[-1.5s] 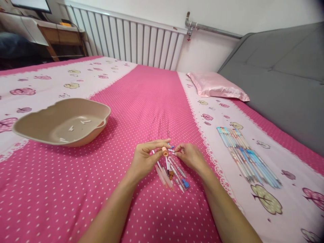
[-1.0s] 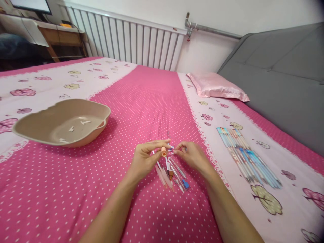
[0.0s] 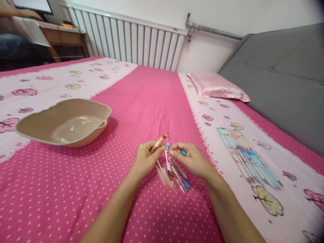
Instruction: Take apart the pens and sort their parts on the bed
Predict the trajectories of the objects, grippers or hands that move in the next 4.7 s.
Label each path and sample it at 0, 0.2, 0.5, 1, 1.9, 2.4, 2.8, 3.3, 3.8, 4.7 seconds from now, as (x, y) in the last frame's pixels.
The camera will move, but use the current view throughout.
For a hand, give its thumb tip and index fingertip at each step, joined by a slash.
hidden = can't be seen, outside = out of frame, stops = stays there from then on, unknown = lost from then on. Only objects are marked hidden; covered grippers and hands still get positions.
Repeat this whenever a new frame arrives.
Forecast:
peach pen with brown end: (158, 143) (149, 138) (156, 142) (159, 144) (161, 148) (161, 148) (161, 148) (162, 148) (160, 147) (159, 144)
light blue pen topper: (184, 153) (185, 153) hidden hidden (191, 149) (191, 149) (190, 150) (192, 149) hidden hidden
left hand: (167, 147)/(165, 150) (161, 142)/(161, 146) (165, 147)/(164, 149) (166, 150)/(166, 150) (161, 150)/(163, 151) (160, 151)/(162, 152) (161, 150)/(163, 152) (163, 150)/(163, 154) (163, 149)/(163, 153) (161, 147)/(162, 152)
right hand: (171, 152)/(170, 156) (172, 153)/(171, 156) (173, 147)/(173, 150) (173, 147)/(172, 147) (176, 144)/(175, 143) (177, 144)/(172, 141) (175, 144)/(170, 136) (175, 143)/(172, 142) (179, 151)/(176, 149) (177, 152)/(174, 151)

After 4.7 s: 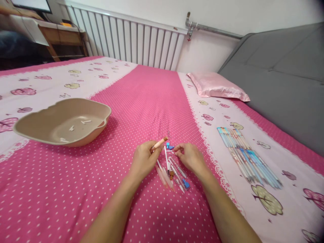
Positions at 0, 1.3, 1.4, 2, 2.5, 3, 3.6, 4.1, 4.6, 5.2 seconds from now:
light blue pen topper: hidden (190, 150) (189, 150) (194, 147) (191, 149) (191, 150) (194, 148) (180, 142) (175, 141) (173, 142)
right hand: (177, 152)/(174, 151) (175, 146)/(173, 144) (175, 146)/(172, 144) (177, 142)/(177, 142) (174, 145)/(174, 145) (174, 147)/(174, 146) (177, 143)/(175, 140) (180, 144)/(180, 139) (176, 143)/(176, 137) (174, 145)/(171, 138)

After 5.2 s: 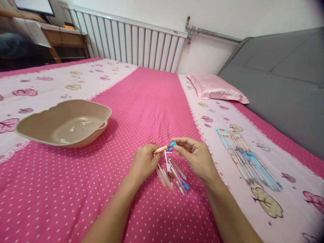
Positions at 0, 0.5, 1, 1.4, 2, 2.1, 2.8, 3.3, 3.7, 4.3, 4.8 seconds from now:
peach pen with brown end: (160, 149) (158, 153) (157, 154) (158, 155) (156, 150) (157, 150) (163, 150) (158, 135) (151, 138) stops
light blue pen topper: (173, 144) (170, 152) (170, 153) (170, 154) (176, 143) (171, 146) (168, 146) (169, 143) stops
left hand: (160, 152)/(162, 155) (155, 154)/(159, 154) (155, 152)/(158, 149) (157, 152)/(157, 149) (154, 150)/(156, 147) (153, 151)/(156, 148) (162, 153)/(163, 150) (160, 140)/(153, 132) (160, 142)/(160, 141) (152, 139)/(155, 139) (155, 141)/(158, 141)
right hand: (174, 147)/(172, 140) (172, 155)/(169, 151) (169, 152)/(170, 156) (169, 149)/(172, 160) (176, 143)/(175, 147) (173, 144)/(172, 148) (167, 146)/(169, 147) (169, 144)/(169, 143) stops

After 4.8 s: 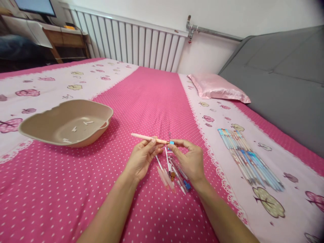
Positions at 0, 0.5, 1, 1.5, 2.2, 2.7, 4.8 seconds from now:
peach pen with brown end: (150, 139) (152, 140) (160, 141) (162, 144) (184, 138) (173, 134) hidden
light blue pen topper: (172, 143) (173, 142) (184, 138) (188, 133) (196, 120) (171, 110) hidden
left hand: (157, 140)/(159, 140) (158, 142)/(162, 140) (159, 142)/(162, 139) (170, 146)/(168, 138) (174, 152)/(175, 143) (177, 148)/(174, 141) (105, 220)/(104, 189)
right hand: (171, 145)/(170, 143) (170, 144)/(170, 142) (176, 140)/(175, 138) (179, 139)/(175, 135) (184, 138)/(182, 140) (180, 155)/(174, 149) (306, 213)/(310, 209)

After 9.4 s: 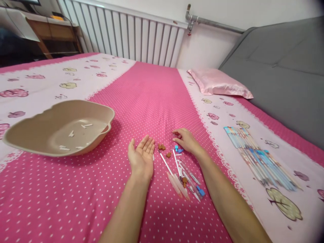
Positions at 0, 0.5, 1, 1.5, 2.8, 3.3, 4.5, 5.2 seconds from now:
small metal spring: hidden hidden hidden (170, 135) hidden (139, 153) (139, 154) (154, 154)
left hand: (134, 139)/(147, 136) (134, 139)/(147, 136) (135, 140)/(146, 136) (134, 139)/(146, 134) (138, 142)/(142, 142) (135, 144)/(139, 142) (134, 144)/(139, 142) (146, 142)/(156, 138)
right hand: (173, 138)/(172, 133) (172, 139)/(168, 134) (173, 140)/(169, 138) (171, 136)/(169, 135) (175, 149)/(171, 148) (172, 153)/(171, 155) (165, 157)/(168, 159) (165, 153)/(163, 154)

